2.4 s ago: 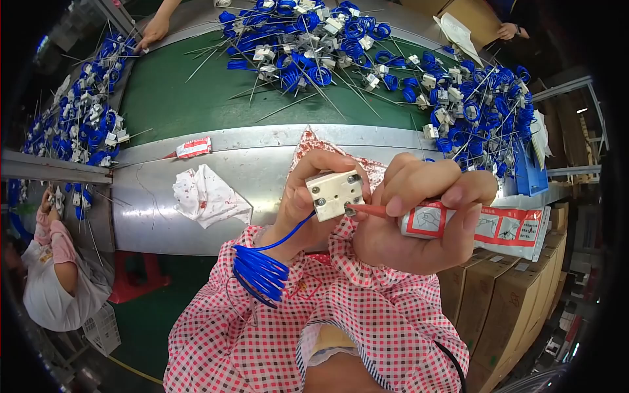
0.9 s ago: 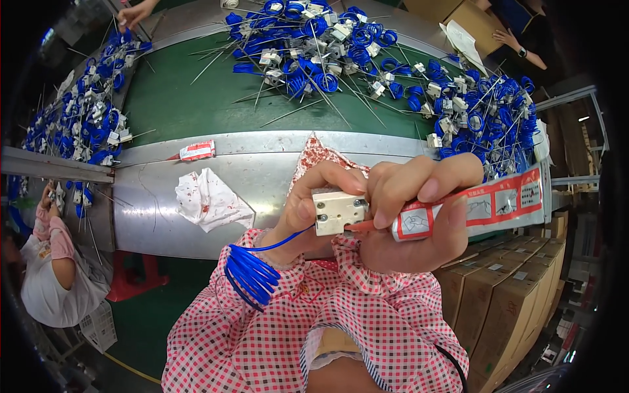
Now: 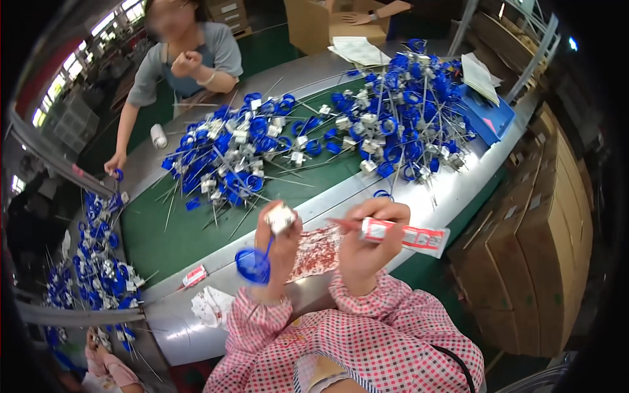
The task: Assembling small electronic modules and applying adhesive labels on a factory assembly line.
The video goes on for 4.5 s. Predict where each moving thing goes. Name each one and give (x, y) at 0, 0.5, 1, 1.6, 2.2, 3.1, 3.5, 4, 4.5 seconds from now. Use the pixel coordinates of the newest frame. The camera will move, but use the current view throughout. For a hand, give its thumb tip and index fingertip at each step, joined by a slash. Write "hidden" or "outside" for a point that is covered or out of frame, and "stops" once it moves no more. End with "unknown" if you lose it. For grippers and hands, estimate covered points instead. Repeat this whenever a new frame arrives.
red and white glue tube: (398, 236) (425, 249) (387, 223) (333, 226) (319, 251) (317, 239) (313, 240) (340, 216) (359, 214)
white module with blue coil: (279, 219) (414, 54) hidden hidden hidden hidden hidden hidden hidden
heavily red-stained cloth: (316, 253) (316, 253) (316, 253) (316, 253) (316, 253) (305, 257) (301, 259) (298, 262) (289, 263)
left hand: (261, 216)/(278, 200) (420, 60)/(416, 51) (126, 122)/(124, 97) (59, 274)/(74, 277) (262, 265)/(256, 259) (285, 264)/(281, 258) (280, 262)/(276, 258) (262, 267)/(262, 268) (250, 135)/(249, 123)
right hand: (399, 224)/(377, 214) (416, 234)/(412, 234) (368, 217)/(367, 218) (315, 223)/(317, 225) (301, 251)/(297, 245) (304, 240)/(301, 243) (303, 239)/(300, 242) (331, 211)/(326, 216) (350, 206)/(345, 210)

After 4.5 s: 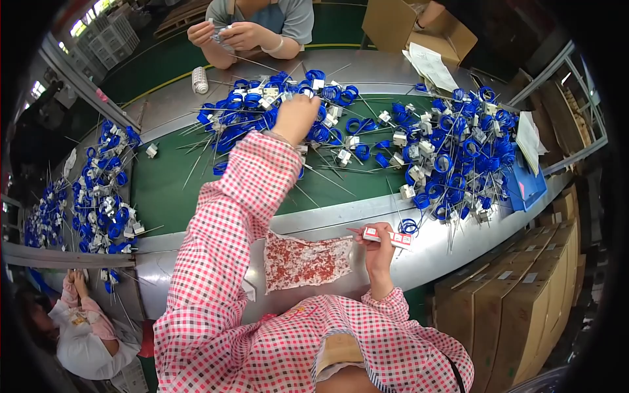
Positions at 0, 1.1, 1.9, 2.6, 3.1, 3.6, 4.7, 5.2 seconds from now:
red and white glue tube: (385, 237) (414, 168) (356, 262) (353, 259) (353, 276) (338, 292) (338, 252) (322, 245)
white module with blue coil: (307, 94) (251, 183) (258, 246) (267, 248) (268, 246) (269, 252) (267, 254) (267, 257)
left hand: (304, 117)/(307, 104) (256, 201)/(262, 150) (206, 204)/(299, 242) (222, 187)/(303, 249) (229, 190)/(307, 245) (234, 191)/(311, 249) (236, 194)/(306, 251) (239, 208)/(307, 250)
right hand: (380, 226)/(373, 227) (437, 168)/(405, 144) (394, 262)/(377, 209) (378, 246)/(361, 205) (372, 260)/(364, 218) (351, 279)/(342, 235) (360, 241)/(331, 191) (320, 232)/(304, 178)

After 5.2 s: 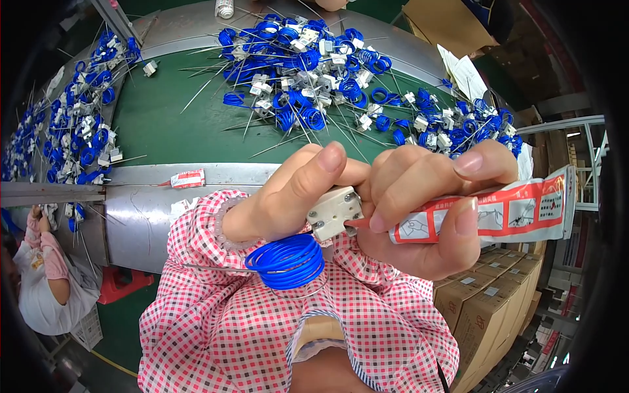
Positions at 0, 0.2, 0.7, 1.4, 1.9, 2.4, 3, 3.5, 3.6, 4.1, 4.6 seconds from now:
red and white glue tube: (477, 215) (476, 208) (473, 219) (468, 219) (467, 231) (468, 239) (486, 277) (487, 280) (487, 278) (490, 273) (490, 253)
white module with blue coil: (334, 213) (334, 213) (332, 209) (326, 208) (320, 210) (319, 204) (455, 113) (511, 133) (508, 133) hidden hidden
left hand: (335, 141)/(367, 212) (333, 139)/(365, 213) (333, 139)/(371, 210) (325, 133)/(361, 209) (314, 128)/(352, 214) (310, 120)/(346, 214) (465, 85)/(463, 116) (507, 138)/(519, 127) (502, 138)/(517, 126) (425, 46)/(428, 41) (386, 100)/(381, 97)
right hand: (479, 201)/(470, 138) (467, 196)/(458, 131) (459, 202)/(464, 140) (453, 195)/(453, 142) (482, 216)/(479, 160) (488, 235)/(502, 176) (493, 275)/(497, 265) (491, 280)/(497, 273) (492, 278)/(497, 271) (498, 270)/(500, 262) (499, 248)/(498, 239)

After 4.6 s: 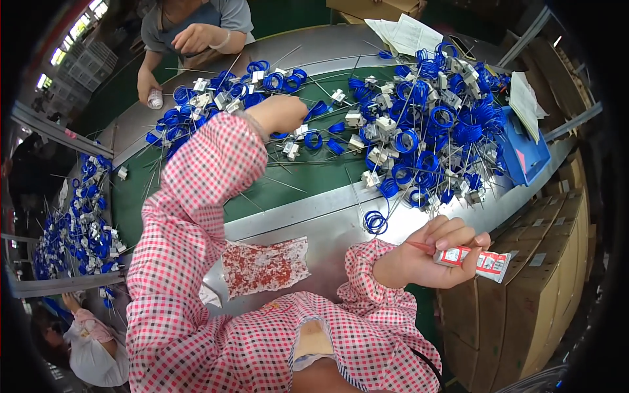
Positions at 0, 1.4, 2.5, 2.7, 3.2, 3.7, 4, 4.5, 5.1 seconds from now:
red and white glue tube: (470, 260) (470, 245) (436, 273) (412, 273) (395, 250) (385, 233) (383, 225) (385, 211) (373, 219)
white module with blue coil: (299, 129) (286, 203) (225, 234) (219, 251) (192, 220) (199, 222) (210, 221) (163, 233) (135, 213)
white module with blue coil: hidden (281, 180) (234, 219) (231, 243) (201, 239) (202, 216) (218, 230) (217, 223) (217, 223)
left hand: (302, 117)/(300, 116) (288, 219)/(305, 182) (221, 240)/(220, 220) (215, 264)/(216, 243) (177, 215)/(186, 199) (206, 228)/(202, 201) (212, 228)/(213, 213) (171, 228)/(152, 219) (117, 224)/(141, 187)
right hand: (485, 248)/(479, 234) (485, 232)/(481, 218) (444, 255)/(440, 242) (414, 252)/(411, 237) (395, 227)/(393, 213) (381, 206)/(382, 199) (376, 203)/(376, 197) (374, 191)/(379, 185) (364, 194)/(367, 182)

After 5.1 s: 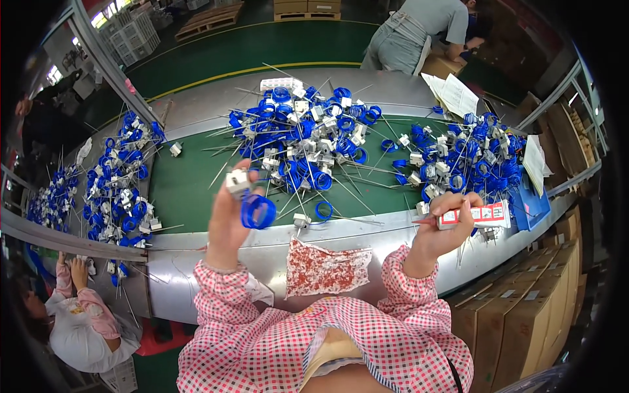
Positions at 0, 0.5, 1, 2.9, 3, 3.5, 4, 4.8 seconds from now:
red and white glue tube: (470, 216) (466, 241) (457, 230) (446, 241) (445, 240) (437, 230) (428, 227) (429, 232)
white module with blue coil: (240, 185) (348, 239) (357, 252) (358, 267) (358, 267) (358, 274) (355, 272) (349, 268)
left hand: (218, 189)/(247, 161) (371, 261)/(369, 222) (373, 280)/(378, 238) (371, 296)/(381, 260) (370, 297)/(381, 261) (368, 301)/(381, 270) (363, 299)/(378, 266) (355, 296)/(373, 263)
right hand: (469, 201)/(467, 195) (488, 230)/(481, 206) (470, 215)/(466, 197) (463, 236)/(450, 214) (461, 232)/(447, 212) (452, 223)/(431, 205) (437, 221)/(413, 199) (457, 225)/(429, 199)

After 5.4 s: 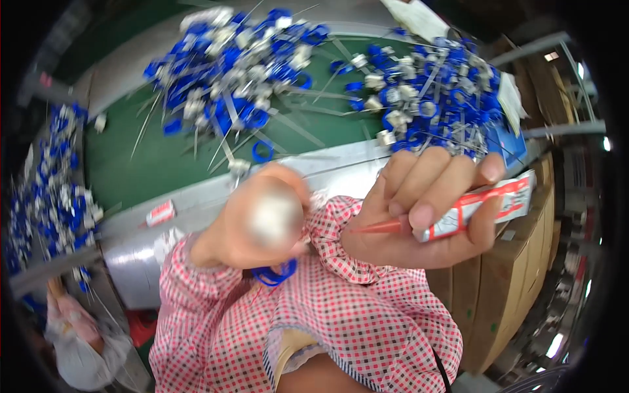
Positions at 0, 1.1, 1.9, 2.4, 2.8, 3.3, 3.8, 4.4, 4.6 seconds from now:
red and white glue tube: (472, 211) (496, 224) (318, 207) (309, 233) (338, 213) (401, 152) (388, 197) (323, 241) (309, 255)
white module with blue coil: (240, 166) (240, 166) (240, 166) (239, 172) (194, 211) (162, 221) (263, 249) (241, 233) (244, 231)
left hand: (296, 248)/(298, 195) (382, 8)/outside (246, 250)/(246, 240) (243, 180)/(235, 168) (200, 210)/(189, 193) (177, 228)/(156, 201) (289, 289)/(284, 220) (260, 233)/(242, 212) (261, 229)/(240, 210)
right hand: (496, 203)/(485, 166) (505, 221)/(504, 213) (300, 202)/(312, 185) (294, 222)/(295, 205) (319, 207)/(324, 195) (415, 135)/(392, 117) (435, 185)/(387, 119) (309, 228)/(310, 214) (305, 248)/(298, 234)

